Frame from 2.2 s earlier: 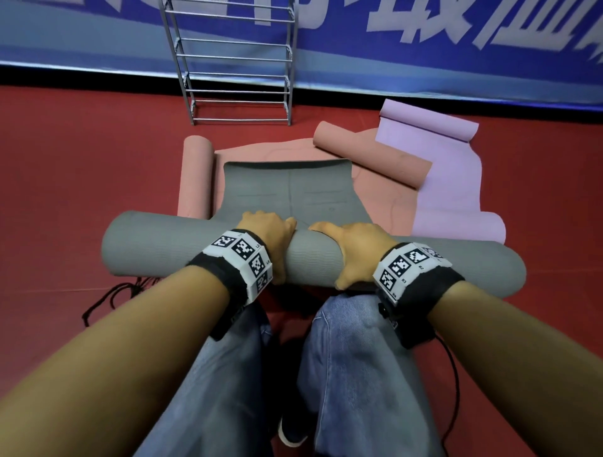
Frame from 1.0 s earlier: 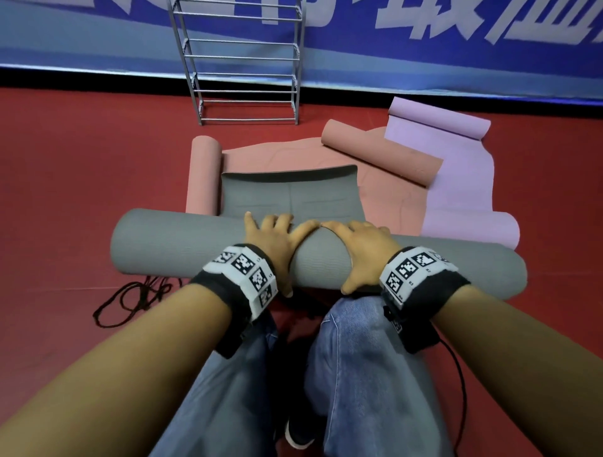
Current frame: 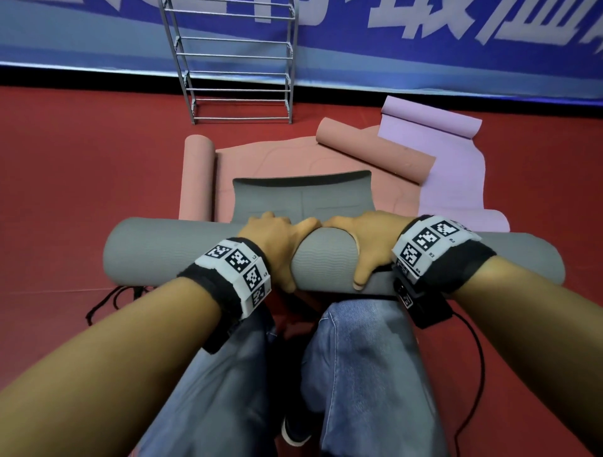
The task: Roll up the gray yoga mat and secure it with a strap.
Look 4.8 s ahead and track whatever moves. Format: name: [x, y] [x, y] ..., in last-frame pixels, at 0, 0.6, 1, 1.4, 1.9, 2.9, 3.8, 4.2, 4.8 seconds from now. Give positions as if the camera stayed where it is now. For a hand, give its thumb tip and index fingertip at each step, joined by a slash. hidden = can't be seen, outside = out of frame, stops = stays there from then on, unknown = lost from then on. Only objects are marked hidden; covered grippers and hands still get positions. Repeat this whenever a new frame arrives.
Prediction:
gray yoga mat: [326, 258] [321, 257] [322, 260] [318, 264] [318, 259] [318, 252] [318, 259] [319, 256] [314, 252]
left hand: [296, 289]/[313, 233] [297, 298]/[312, 224] [299, 290]/[302, 238] [289, 292]/[302, 249] [293, 301]/[313, 224] [293, 285]/[308, 224] [292, 295]/[308, 234] [291, 298]/[308, 221] [294, 287]/[307, 228]
right hand: [355, 288]/[322, 232] [332, 293]/[318, 223] [337, 294]/[319, 234] [336, 296]/[314, 227] [333, 297]/[317, 224] [336, 287]/[322, 219] [348, 306]/[327, 221] [348, 295]/[322, 224] [340, 298]/[325, 215]

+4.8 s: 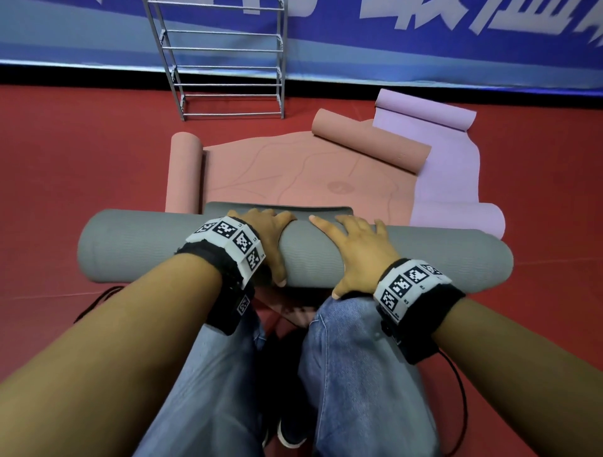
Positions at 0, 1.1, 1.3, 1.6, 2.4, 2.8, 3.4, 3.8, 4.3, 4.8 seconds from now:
gray yoga mat: [303, 253] [348, 262] [335, 264] [322, 262] [321, 259] [310, 260] [303, 258] [304, 255] [305, 253] [304, 260]
left hand: [283, 290]/[296, 228] [311, 296]/[335, 226] [298, 299]/[320, 237] [285, 297]/[318, 243] [300, 298]/[313, 227] [292, 291]/[300, 238] [281, 297]/[295, 226] [282, 295]/[303, 213] [277, 289]/[295, 215] [267, 292]/[291, 243]
right hand: [332, 299]/[314, 214] [374, 298]/[347, 224] [369, 301]/[336, 226] [344, 306]/[323, 222] [332, 303]/[323, 219] [326, 297]/[312, 223] [320, 294]/[307, 216] [333, 299]/[315, 218] [335, 300]/[309, 215] [348, 298]/[307, 223]

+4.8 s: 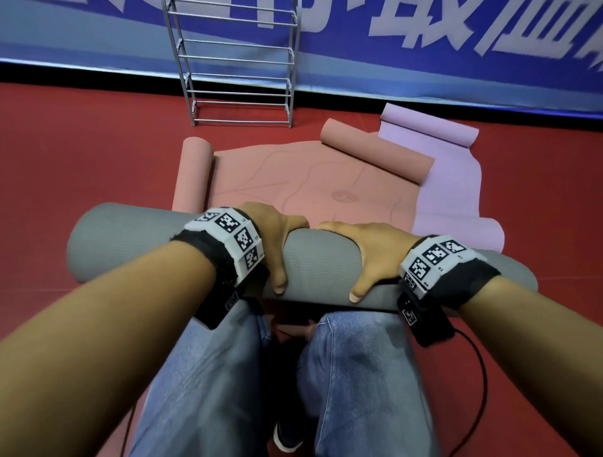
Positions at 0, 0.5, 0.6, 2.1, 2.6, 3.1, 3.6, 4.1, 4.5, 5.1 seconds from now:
left hand: [275, 291]/[299, 246] [279, 298]/[305, 242] [280, 300]/[307, 227] [279, 297]/[307, 237] [284, 293]/[311, 227] [281, 294]/[302, 224] [273, 298]/[297, 246] [281, 300]/[308, 222] [286, 291]/[306, 219] [278, 295]/[310, 241]
right hand: [352, 301]/[315, 228] [335, 313]/[318, 233] [334, 306]/[315, 230] [338, 303]/[317, 229] [328, 306]/[319, 223] [328, 300]/[319, 220] [338, 303]/[313, 233] [329, 298]/[316, 221] [327, 306]/[315, 218] [333, 312]/[312, 230]

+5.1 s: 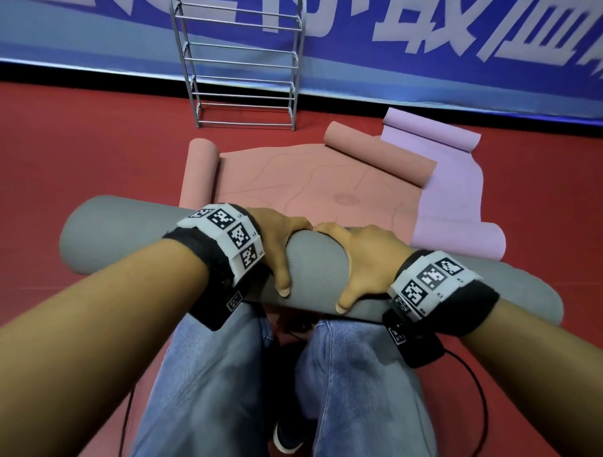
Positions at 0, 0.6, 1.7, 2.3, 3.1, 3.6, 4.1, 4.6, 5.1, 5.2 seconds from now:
gray yoga mat: [314, 268] [313, 259] [319, 257] [326, 267] [320, 254] [318, 254] [319, 255] [307, 257] [300, 252] [298, 249]
left hand: [281, 294]/[313, 242] [288, 286]/[300, 227] [280, 285]/[307, 223] [298, 301]/[322, 232] [290, 287]/[306, 216] [287, 297]/[303, 214] [285, 282]/[303, 215] [294, 290]/[298, 228] [274, 290]/[289, 217] [275, 285]/[284, 220]
right hand: [335, 312]/[315, 232] [331, 308]/[321, 222] [341, 295]/[323, 220] [367, 306]/[336, 225] [331, 294]/[321, 215] [328, 291]/[317, 217] [333, 293]/[317, 217] [330, 302]/[310, 214] [323, 289]/[307, 211] [320, 296]/[305, 212]

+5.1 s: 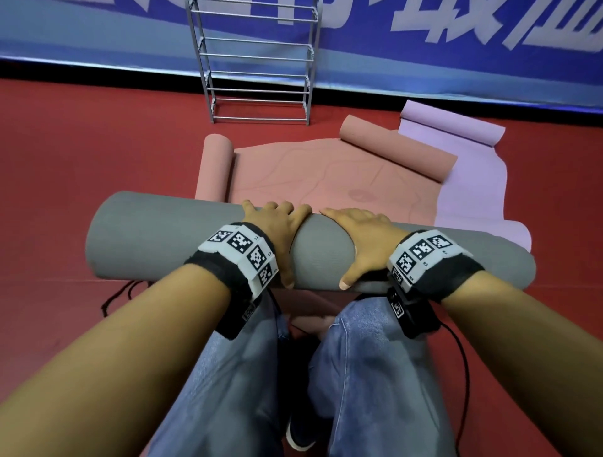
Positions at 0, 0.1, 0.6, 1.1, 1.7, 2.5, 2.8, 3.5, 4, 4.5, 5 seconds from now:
gray yoga mat: [317, 251] [315, 248] [324, 249] [326, 255] [339, 254] [326, 172] [291, 153] [245, 125] [265, 175] [274, 198] [288, 214]
left hand: [290, 289]/[305, 215] [291, 285]/[300, 218] [301, 283]/[315, 208] [305, 277]/[310, 207] [310, 264]/[274, 278] [329, 151]/[287, 161] [310, 172]/[256, 153] [262, 163]/[206, 115] [286, 211]/[231, 160] [279, 209]/[235, 150] [290, 230]/[254, 176]
right hand: [340, 290]/[324, 208] [337, 296]/[322, 209] [340, 290]/[323, 209] [325, 303]/[316, 210] [328, 280]/[319, 215] [346, 218]/[358, 138] [310, 220]/[331, 140] [250, 218]/[293, 138] [269, 248]/[307, 178] [278, 268]/[308, 211] [290, 253]/[315, 194]

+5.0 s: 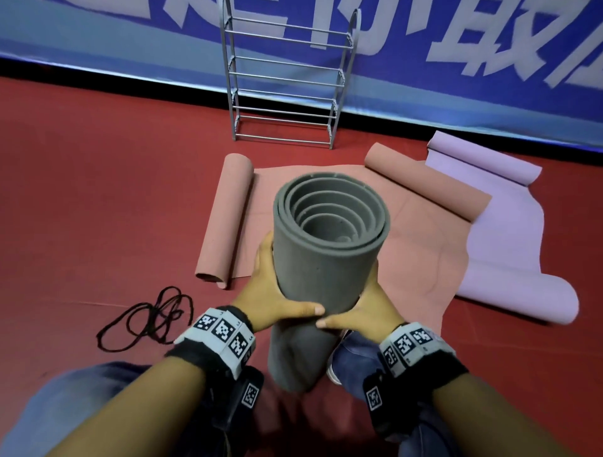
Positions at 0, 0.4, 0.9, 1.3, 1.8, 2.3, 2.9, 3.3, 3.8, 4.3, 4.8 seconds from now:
gray yoga mat: [318, 278] [320, 287] [320, 289] [316, 292] [313, 284] [315, 277] [299, 288] [288, 238] [261, 195] [236, 188] [236, 167]
left hand: [323, 308]/[283, 229] [323, 312]/[293, 239] [315, 216]/[300, 207] [309, 232]/[293, 222] [311, 243]/[306, 226] [319, 235]/[305, 215] [285, 248]/[281, 255] [274, 204]/[270, 192] [249, 199]/[237, 161] [227, 191]/[217, 167] [225, 192]/[214, 170]
right hand: [317, 327]/[350, 251] [322, 330]/[348, 259] [379, 220]/[357, 214] [346, 233]/[342, 217] [341, 238]/[352, 220] [345, 240]/[334, 215] [317, 252]/[313, 254] [321, 210]/[320, 213] [281, 202]/[287, 164] [251, 195]/[259, 167] [247, 189]/[250, 168]

